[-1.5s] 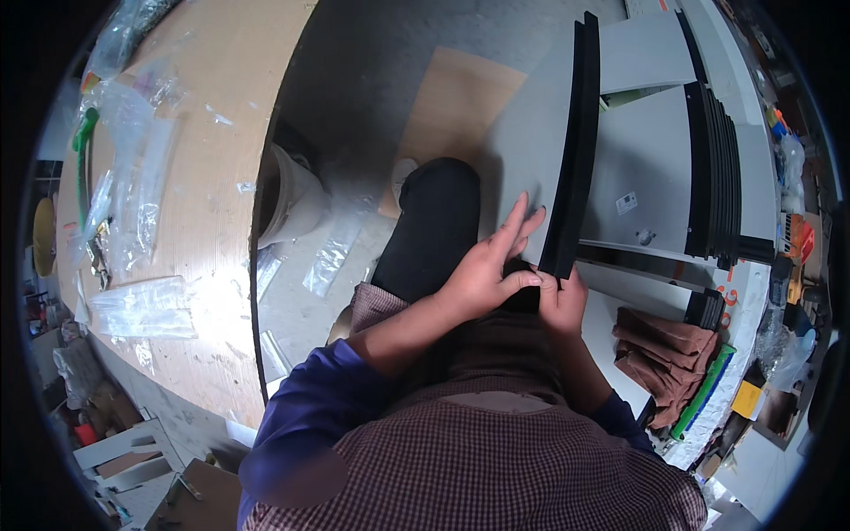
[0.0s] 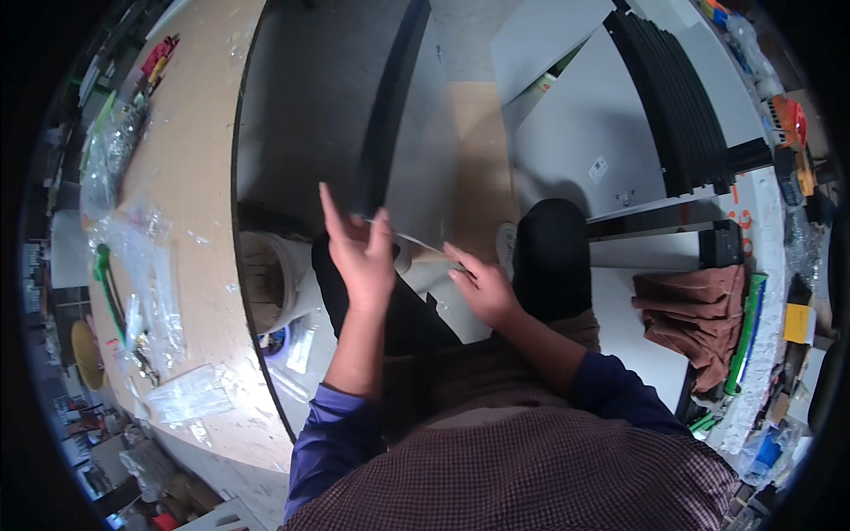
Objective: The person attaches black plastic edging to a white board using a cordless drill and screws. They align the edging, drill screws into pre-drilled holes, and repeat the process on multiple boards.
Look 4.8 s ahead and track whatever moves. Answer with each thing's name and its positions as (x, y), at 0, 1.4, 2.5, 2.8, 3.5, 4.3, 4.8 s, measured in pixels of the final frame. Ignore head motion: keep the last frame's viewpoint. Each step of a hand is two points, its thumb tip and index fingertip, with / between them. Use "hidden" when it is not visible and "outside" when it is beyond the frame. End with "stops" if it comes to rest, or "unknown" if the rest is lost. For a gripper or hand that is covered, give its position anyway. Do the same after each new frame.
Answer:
white board with black edging: (405, 139) (489, 93) (421, 153) (431, 154) (432, 150) (472, 136) (605, 108)
left hand: (383, 214)/(324, 188) (367, 250)/(310, 231) (446, 267)/(421, 253) (451, 267)/(429, 258) (453, 271)/(438, 262) (396, 164)/(406, 169) (443, 152)/(446, 162)
right hand: (454, 274)/(450, 246) (455, 217)/(446, 205) (448, 4)/(441, 16) (455, 3)/(449, 14) (461, 6)/(449, 16) (439, 290)/(462, 230) (428, 278)/(443, 235)

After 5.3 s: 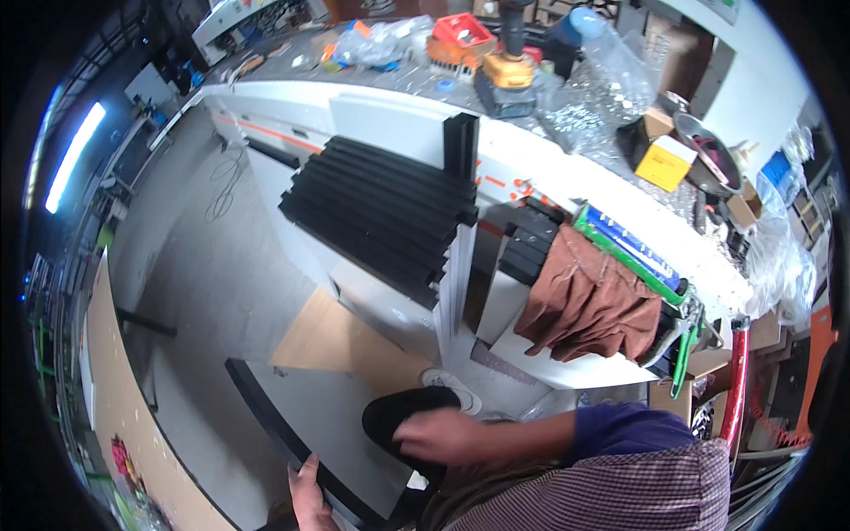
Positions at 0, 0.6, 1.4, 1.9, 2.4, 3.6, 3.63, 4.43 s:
white board with black edging: (319, 425) (294, 436) stops
yellow and black cordless drill: (509, 69) (509, 69) (509, 69) (509, 69) (508, 43) (450, 491) (451, 492) (462, 486)
small metal screw: hidden hidden (469, 196) (373, 267) (213, 459) (314, 518) (315, 519) (330, 524)
left hand: (312, 457)/(306, 446) (264, 471)/(250, 465) (325, 393)/(327, 370) (355, 273)/(359, 264) (201, 455)/(212, 457) (296, 518)/(309, 516) (296, 518)/(312, 517) (313, 520)/(331, 527)
right hand: (409, 448)/(405, 438) (586, 110)/(583, 108) (491, 183)/(464, 189) (392, 261)/(379, 282) (491, 29)/(505, 20) (468, 511)/(441, 486) (467, 512)/(441, 488) (482, 509)/(454, 481)

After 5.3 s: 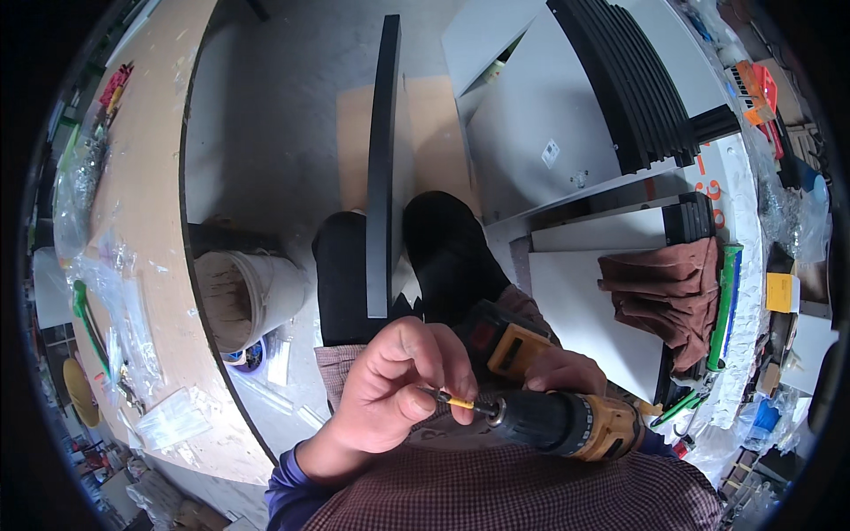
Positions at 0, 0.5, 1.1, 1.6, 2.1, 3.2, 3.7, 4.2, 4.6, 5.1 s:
white board with black edging: (386, 166) (386, 166) (395, 180) (385, 173) (379, 202) (376, 206) (365, 222) (370, 239) (373, 242) (376, 245)
yellow and black cordless drill: (558, 405) (551, 407) (567, 384) (541, 365) (489, 467) (516, 321) (494, 329) (460, 354) stops
small metal screw: (440, 394) (426, 396) (475, 362) (387, 346) (358, 429) (399, 256) (363, 303) (343, 340) stops
left hand: (422, 403)/(425, 385) (411, 446)/(415, 363) (374, 334)/(339, 309) (345, 356)/(332, 347) (383, 312)/(375, 310) (262, 316)/(293, 297) (333, 271)/(323, 266) (344, 269)/(307, 264) (345, 275)/(317, 267) (350, 274)/(329, 275)
right hand: (543, 423)/(533, 381) (536, 426)/(528, 385) (555, 419)/(541, 383) (525, 388)/(510, 345) (488, 476)/(478, 440) (498, 325)/(487, 313) (475, 348)/(470, 320) (458, 369)/(447, 338) stops

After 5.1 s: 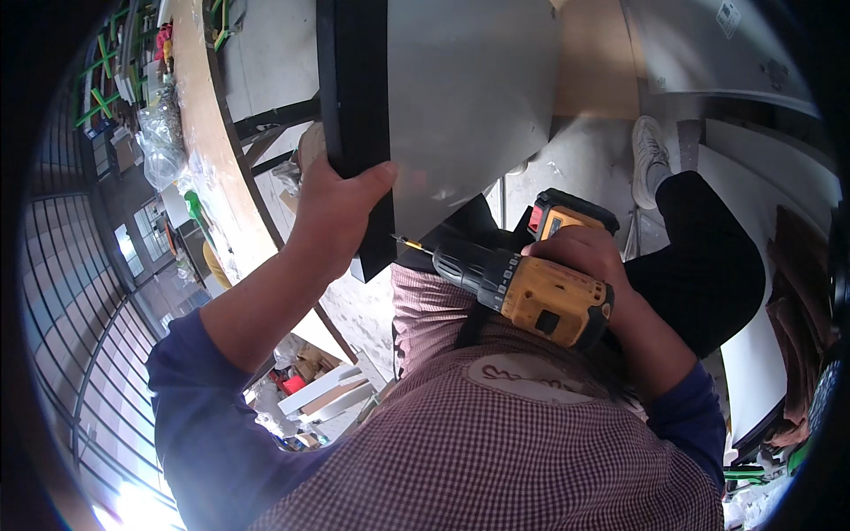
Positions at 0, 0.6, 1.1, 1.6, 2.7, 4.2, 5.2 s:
white board with black edging: (449, 113) (444, 120) (441, 122) (443, 115) (444, 97) (442, 98) (450, 89)
yellow and black cordless drill: (538, 285) (543, 268) (550, 244) (561, 221) (547, 250) (555, 281) (588, 279)
small metal screw: (398, 238) (411, 223) (406, 201) (421, 187) (408, 209) (414, 235) (439, 222)
left hand: (393, 162)/(382, 158) (398, 158)/(392, 151) (392, 148)/(388, 135) (401, 140)/(393, 122) (401, 146)/(397, 134) (403, 165)/(398, 153) (418, 172)/(396, 142)
right hand: (537, 294)/(532, 250) (544, 289)/(540, 241) (538, 274)/(537, 229) (556, 253)/(568, 210) (544, 284)/(541, 231) (548, 282)/(546, 249) (563, 285)/(572, 253)

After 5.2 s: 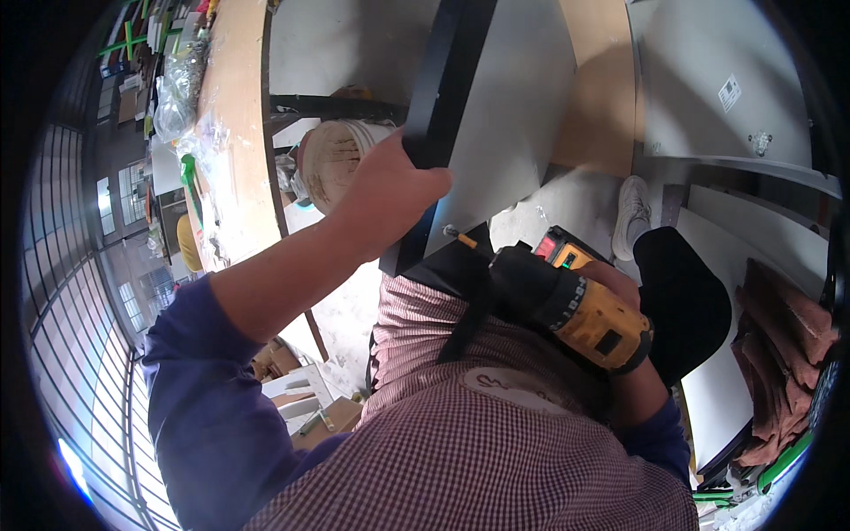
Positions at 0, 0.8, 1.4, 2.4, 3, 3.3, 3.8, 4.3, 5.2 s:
white board with black edging: (494, 113) (510, 107) (517, 106) (495, 124) (494, 128) (493, 129) (496, 131) (495, 133) (492, 126)
yellow and black cordless drill: (578, 303) (596, 285) (596, 280) (552, 308) stops
small metal screw: (449, 231) (466, 190) (467, 187) (431, 245) (429, 243) (430, 244) (430, 243) (429, 244) (430, 254)
left hand: (452, 176)/(430, 148) (464, 191)/(470, 186) (456, 189)/(463, 107) (443, 180)/(425, 171) (447, 181)/(432, 173) (446, 180)/(430, 173) (447, 179)/(432, 171) (446, 179)/(432, 168) (442, 186)/(430, 182)
right hand: (554, 306)/(566, 277) (563, 296)/(575, 271) (569, 286)/(574, 263) (548, 320)/(550, 280) (548, 320)/(552, 280) (548, 314)/(553, 280) stops

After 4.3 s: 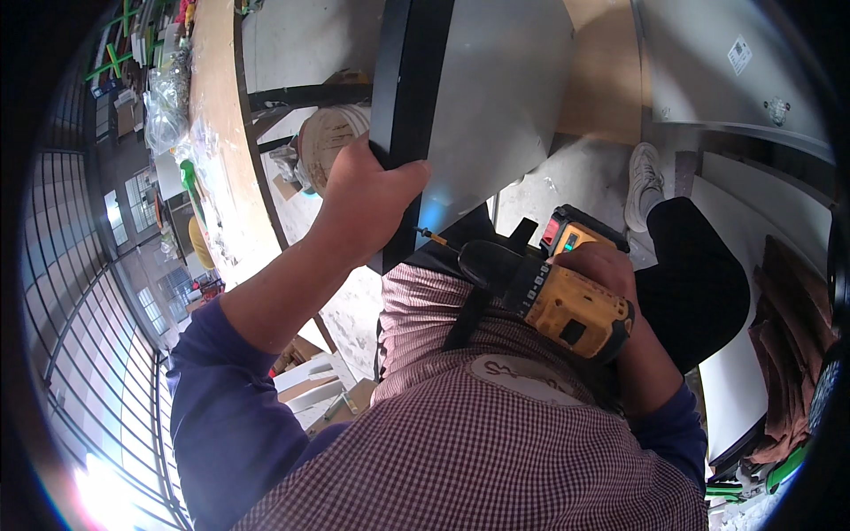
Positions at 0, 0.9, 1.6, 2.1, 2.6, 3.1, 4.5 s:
small metal screw: (421, 231) (423, 241) (422, 239) (421, 238) (419, 239) (417, 237) (420, 266)
left hand: (428, 164)/(416, 152) (424, 171)/(415, 167) (423, 172)/(416, 166) (430, 174)/(418, 157) (422, 169)/(418, 161) (421, 169)/(414, 163) (421, 189)/(409, 189)
right hand: (552, 299)/(555, 261) (554, 298)/(555, 264) (555, 298)/(558, 264) (553, 299)/(554, 265) (551, 297)/(552, 266) (549, 297)/(551, 262) (548, 316)/(549, 277)

